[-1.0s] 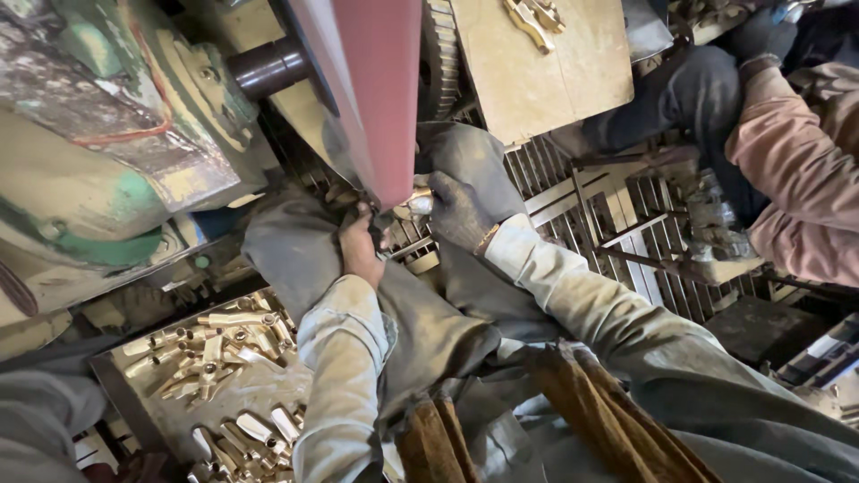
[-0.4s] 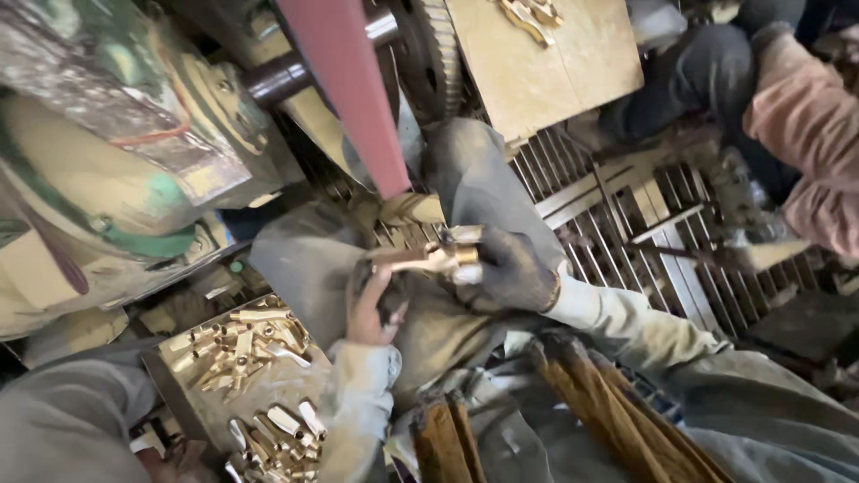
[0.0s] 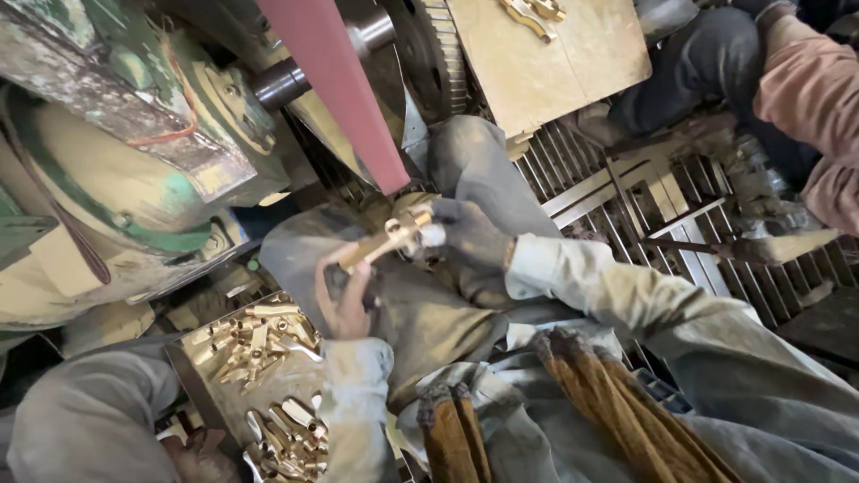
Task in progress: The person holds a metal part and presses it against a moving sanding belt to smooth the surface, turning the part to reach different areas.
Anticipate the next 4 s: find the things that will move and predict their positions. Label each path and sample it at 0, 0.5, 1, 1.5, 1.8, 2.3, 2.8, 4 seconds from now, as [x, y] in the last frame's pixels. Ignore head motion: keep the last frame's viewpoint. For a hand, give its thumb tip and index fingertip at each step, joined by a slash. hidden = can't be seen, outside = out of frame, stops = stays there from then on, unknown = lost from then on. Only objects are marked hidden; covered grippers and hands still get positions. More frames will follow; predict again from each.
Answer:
brass faucet body: [387, 239] [387, 201] [391, 200] [392, 200] [395, 194] [439, 282] [453, 252] outside
left hand: [364, 264]/[354, 246] [360, 212]/[358, 206] [377, 214]/[369, 214] [390, 199]/[376, 203] [398, 193]/[384, 197] [409, 325]/[386, 296] [396, 273]/[413, 273] [346, 327]/[337, 327]
right hand: [418, 235]/[403, 217] [407, 195]/[401, 192] [410, 186]/[401, 189] [403, 191]/[392, 193] [405, 191]/[393, 194] [483, 269]/[462, 235] [490, 261]/[470, 215] outside

